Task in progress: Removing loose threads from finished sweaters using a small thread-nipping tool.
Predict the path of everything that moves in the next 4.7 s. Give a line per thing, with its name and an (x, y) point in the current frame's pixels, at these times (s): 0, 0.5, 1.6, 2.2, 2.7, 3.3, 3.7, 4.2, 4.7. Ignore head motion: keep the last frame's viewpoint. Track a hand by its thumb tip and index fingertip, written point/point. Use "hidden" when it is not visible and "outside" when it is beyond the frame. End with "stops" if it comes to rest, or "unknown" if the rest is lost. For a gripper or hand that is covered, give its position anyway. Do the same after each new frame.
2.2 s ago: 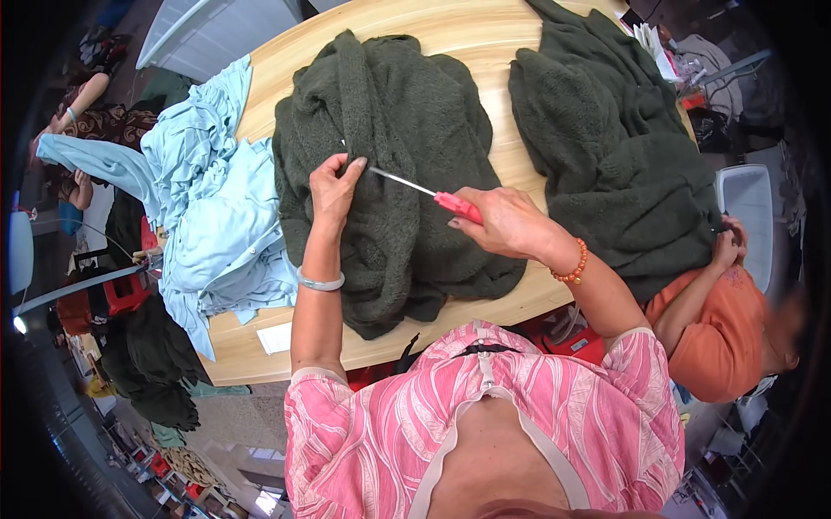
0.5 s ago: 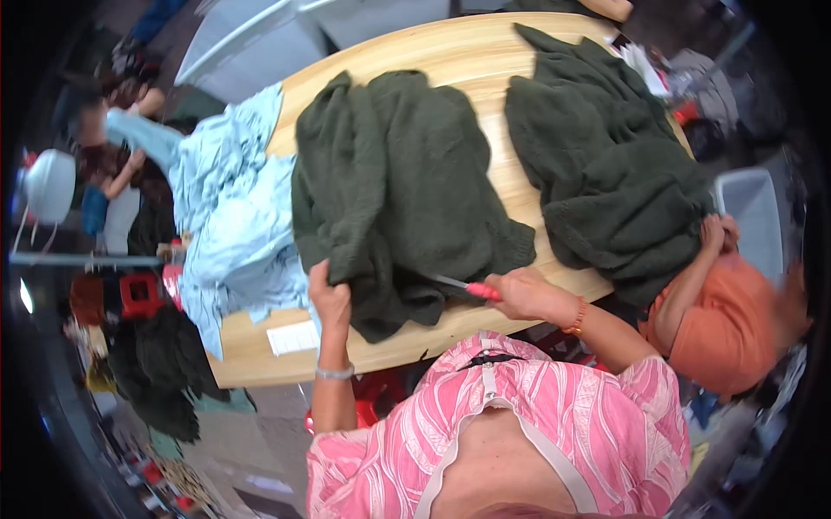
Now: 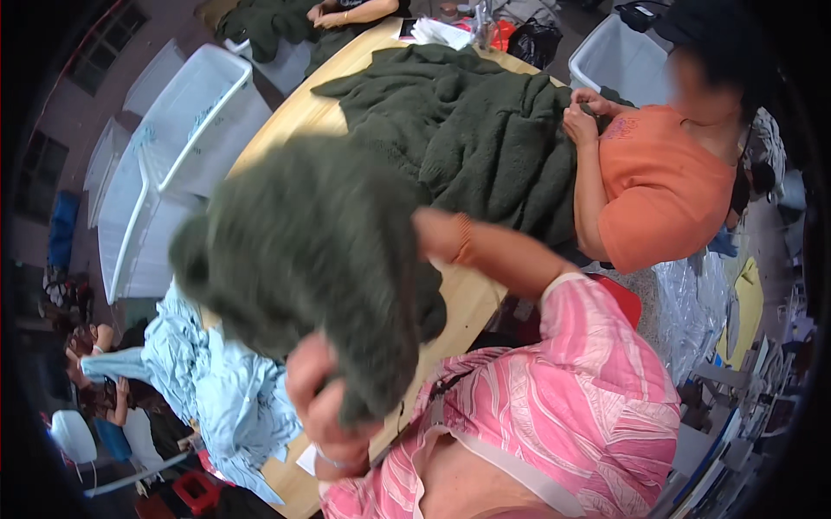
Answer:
red-handled thread-nipping tool: (435, 271) (477, 199) (368, 257) (375, 259) (406, 243) (389, 260) (394, 282) (414, 272) (411, 298)
dark green knit sweater: (318, 247) (400, 174) stops
dark green knit sweater: hidden (296, 288) (309, 290) (311, 272) (311, 272) (315, 271) (319, 288) (322, 279) (325, 277)
left hand: (378, 377)/(351, 377) (353, 302)/(323, 285) (244, 297)/(233, 289) (324, 304)/(324, 297) (372, 268)/(349, 260) (323, 333)/(318, 322) (338, 371)/(325, 365) (407, 315)/(404, 299) (365, 285)/(365, 282)
right hand: (383, 263)/(353, 240) (477, 220)/(475, 213) (384, 271)/(373, 252) (384, 283)/(385, 258) (412, 261)/(417, 249) (405, 278)/(400, 259) (412, 295)/(407, 277) (432, 285)/(429, 269) (431, 305)/(431, 290)

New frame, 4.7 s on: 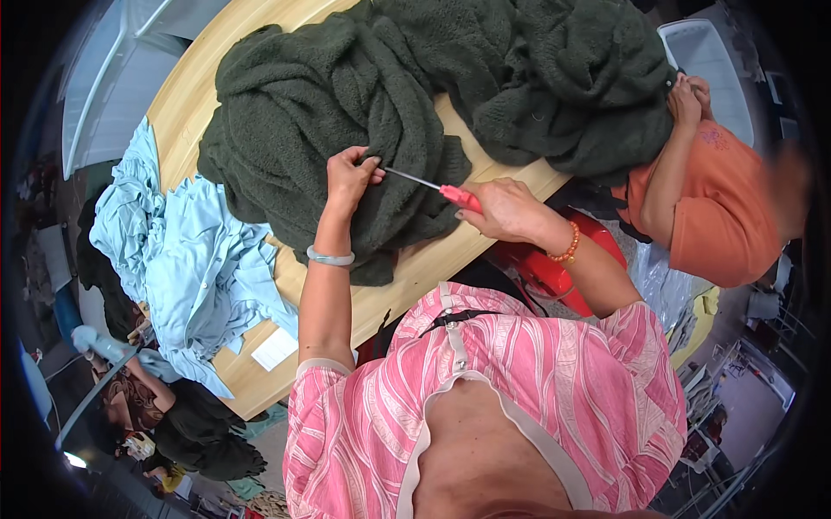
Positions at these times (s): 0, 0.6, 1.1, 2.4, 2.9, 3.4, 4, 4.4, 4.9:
red-handled thread-nipping tool: (443, 189) (437, 197) (427, 208) (471, 169) (488, 106) (437, 147) (398, 140) (368, 113) (391, 125)
dark green knit sweater: (331, 136) (326, 146) (327, 152) (311, 118) (306, 107) (334, 96) (339, 94) stops
left hand: (380, 157)/(379, 153) (345, 163)/(354, 166) (353, 204)/(357, 199) (335, 230)/(322, 204) (162, 125)/(181, 103) (291, 101)/(290, 97) (274, 99)/(274, 93) (308, 110)/(307, 110) (312, 138)/(322, 121)
right hand: (467, 206)/(469, 187) (462, 215)/(467, 199) (451, 239)/(455, 225) (481, 190)/(480, 170) (494, 135)/(487, 116) (458, 167)/(456, 146) (421, 158)/(418, 137) (399, 130)/(405, 113) (419, 147)/(423, 129)

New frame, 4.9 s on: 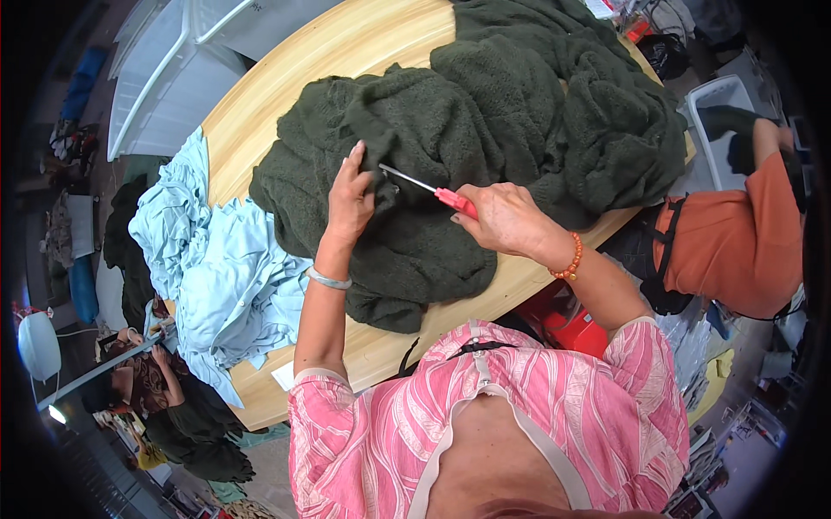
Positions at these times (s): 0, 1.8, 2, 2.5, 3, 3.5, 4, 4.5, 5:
red-handled thread-nipping tool: (439, 193) hidden hidden (658, 75) (423, 168) (507, 128) (485, 228) (524, 208) (402, 193)
dark green knit sweater: (396, 149) (427, 139) (554, 61) (525, 116) stops
dark green knit sweater: (418, 266) (418, 266) (418, 266) (418, 266) (418, 266) (365, 227) (368, 214) (380, 192) (366, 192)
left hand: (365, 190)/(375, 176) (404, 246)/(414, 196) (449, 250)/(461, 171) (480, 248)/(488, 200) (360, 252)/(344, 235) (310, 278)/(294, 269) (333, 236)/(347, 210) (347, 236)/(322, 202) (249, 225)/(250, 196)
right hand: (461, 217)/(466, 200) (473, 151)/(465, 126) (601, 97)/(613, 85) (650, 104)/(665, 85) (437, 193)/(435, 166) (505, 155)/(509, 136) (493, 248)/(490, 223) (524, 230)/(524, 205) (422, 217)/(415, 202)

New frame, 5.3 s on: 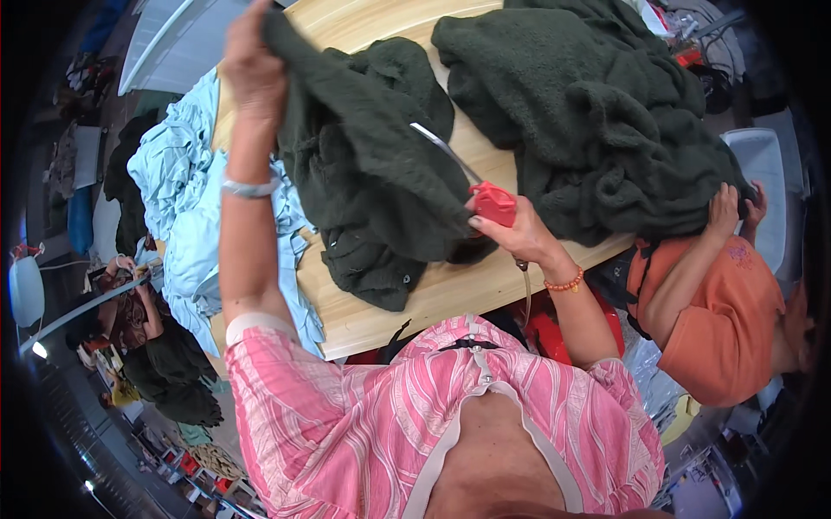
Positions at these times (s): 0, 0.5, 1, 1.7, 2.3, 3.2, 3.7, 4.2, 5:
red-handled thread-nipping tool: (478, 188) (490, 234) (495, 268) (529, 268) (485, 246) (473, 189) (469, 199) (485, 152) (534, 155)
dark green knit sweater: (370, 143) (382, 146) (382, 146) (354, 150) (365, 153) (358, 149) (362, 147) (374, 141) (363, 149)
left hand: (266, 35)/(276, 6) (442, 158)/(434, 154) (475, 160)/(442, 145) (438, 129)/(426, 127) (420, 176)/(419, 163) (404, 148)/(402, 134) (398, 123)/(396, 115) (387, 104)/(385, 99) (225, 98)/(227, 90)
right hand: (475, 222)/(469, 204) (494, 251)/(496, 236) (500, 280)/(499, 268) (532, 279)/(533, 269) (505, 262)/(513, 251) (484, 219)/(495, 205) (480, 225)/(487, 210) (488, 184)/(500, 170) (512, 186)/(518, 174)

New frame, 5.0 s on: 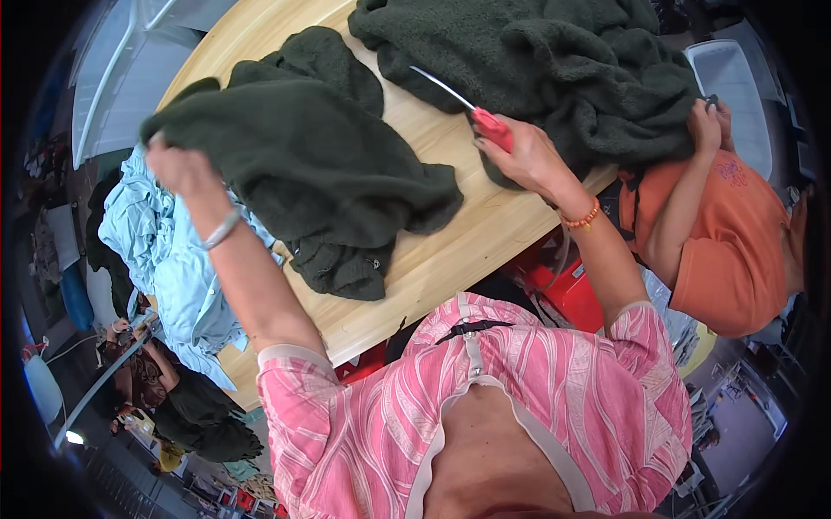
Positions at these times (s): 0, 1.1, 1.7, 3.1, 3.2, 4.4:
red-handled thread-nipping tool: (475, 112) (451, 167) (392, 192) (353, 222) (355, 221) (395, 253)
dark green knit sweater: (305, 156) (269, 178) (268, 182) (285, 173) (287, 173) (292, 178)
left hand: (156, 155)/(156, 146) (244, 265)/(239, 260) (320, 201)/(282, 176) (249, 226)/(257, 223) (253, 230)/(259, 225) (329, 250)/(322, 240)
right hand: (460, 151)/(465, 136) (464, 188)/(470, 174) (413, 213)/(420, 196) (377, 237)/(372, 217) (379, 235)/(375, 216) (421, 263)/(424, 247)

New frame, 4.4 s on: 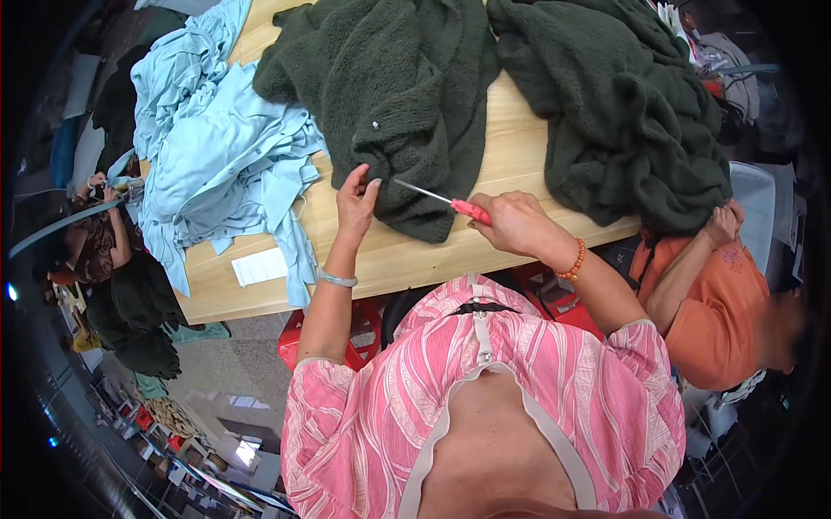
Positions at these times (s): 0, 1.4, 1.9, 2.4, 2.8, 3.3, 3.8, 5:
red-handled thread-nipping tool: (454, 204) (462, 204) (453, 218) (509, 188) (555, 165) (462, 162) (459, 185) (439, 216)
dark green knit sweater: (377, 97) (379, 86) (380, 72) (588, 67) (605, 82) stops
dark green knit sweater: (435, 195) (435, 195) (435, 195) (435, 195) (435, 195) (435, 195) (435, 195) (370, 100)
left hand: (374, 180)/(371, 168) (376, 181)/(375, 171) (344, 133)/(335, 116) (574, 213)/(584, 180) (422, 165)/(417, 132) (423, 163)/(421, 139) (390, 166)/(384, 142) (368, 192)/(364, 178)
right hand: (475, 222)/(482, 211) (485, 226)/(493, 217) (477, 234)/(479, 223) (620, 230)/(627, 197) (560, 191)/(563, 165) (481, 186)/(489, 174) (477, 208)/(479, 189) (467, 242)/(472, 233)

